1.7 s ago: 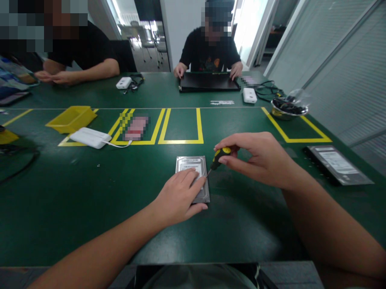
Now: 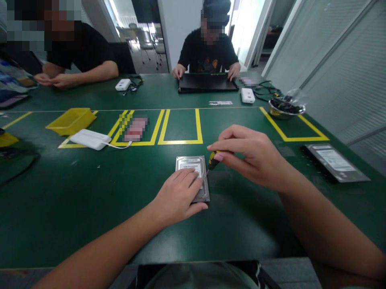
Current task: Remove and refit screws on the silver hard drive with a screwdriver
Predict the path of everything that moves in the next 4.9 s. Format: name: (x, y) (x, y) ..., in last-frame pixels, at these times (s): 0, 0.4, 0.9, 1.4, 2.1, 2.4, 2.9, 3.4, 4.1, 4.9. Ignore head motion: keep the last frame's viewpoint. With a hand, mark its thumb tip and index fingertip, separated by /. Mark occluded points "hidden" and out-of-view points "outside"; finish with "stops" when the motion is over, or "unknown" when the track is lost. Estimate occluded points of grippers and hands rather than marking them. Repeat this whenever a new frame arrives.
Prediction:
right hand: (218, 156)/(209, 152) (218, 153)/(211, 151) (214, 153)/(208, 156) (217, 153)/(205, 158) (220, 155)/(207, 158) (222, 155)/(205, 160) (214, 155)/(209, 159) (219, 156)/(209, 155) (224, 155)/(209, 155) (215, 158)/(210, 158)

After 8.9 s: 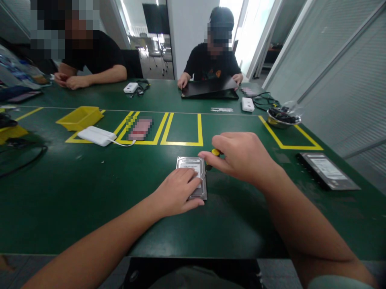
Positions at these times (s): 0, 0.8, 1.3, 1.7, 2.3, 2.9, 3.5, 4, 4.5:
right hand: (201, 155)/(217, 153) (218, 153)/(204, 152) (216, 153)/(209, 156) (222, 151)/(207, 153) (226, 150)/(206, 154) (223, 153)/(207, 153) (204, 153)/(218, 151) (208, 151)/(215, 150) (221, 153)/(207, 151)

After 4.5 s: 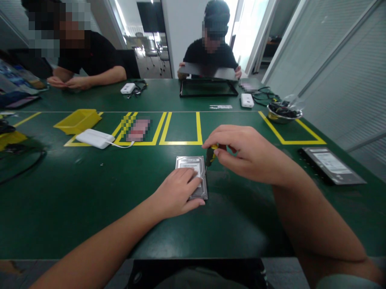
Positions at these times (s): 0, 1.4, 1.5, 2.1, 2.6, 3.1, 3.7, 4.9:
right hand: (220, 151)/(204, 150) (224, 149)/(206, 153) (224, 149)/(207, 153) (219, 150)/(206, 149) (211, 151)/(213, 151) (206, 149)/(220, 149) (211, 149)/(205, 148) (209, 160)/(198, 150)

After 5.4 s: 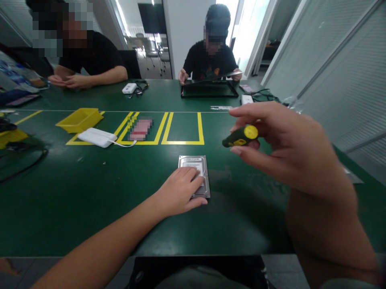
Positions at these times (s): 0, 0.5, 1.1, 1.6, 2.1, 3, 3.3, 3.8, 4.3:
black and yellow screwdriver: (236, 139) (221, 150) (225, 152) (229, 154) (232, 154) stops
left hand: (207, 202)/(204, 182) (206, 202)/(203, 183) (205, 201)/(203, 183) (206, 200)/(203, 182) (206, 200)/(204, 181) (192, 178)/(192, 158) (160, 161)/(158, 151) (106, 162)/(101, 163) (110, 161)/(103, 165)
right hand: (236, 147)/(226, 120) (228, 163)/(217, 157) (232, 163)/(223, 159) (227, 166)/(224, 158) (229, 164)/(228, 158) (199, 205)/(198, 176) (196, 203)/(194, 179) stops

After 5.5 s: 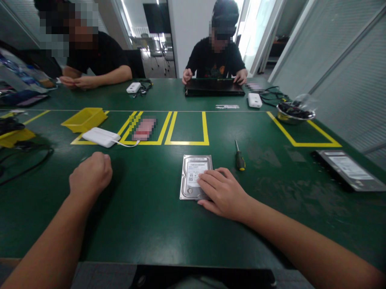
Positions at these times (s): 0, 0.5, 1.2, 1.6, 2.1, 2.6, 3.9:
silver hard drive: (197, 177) (202, 168) stops
left hand: (111, 157)/(107, 166) (151, 151)/(151, 152) (184, 161)/(184, 162) (187, 168)/(188, 171) (187, 175)/(189, 178) (187, 180)/(188, 185) (187, 183)/(188, 186)
right hand: (200, 202)/(197, 183) (204, 189)/(201, 173) (205, 188)/(200, 170) (205, 188)/(200, 170) (206, 188)/(199, 171) stops

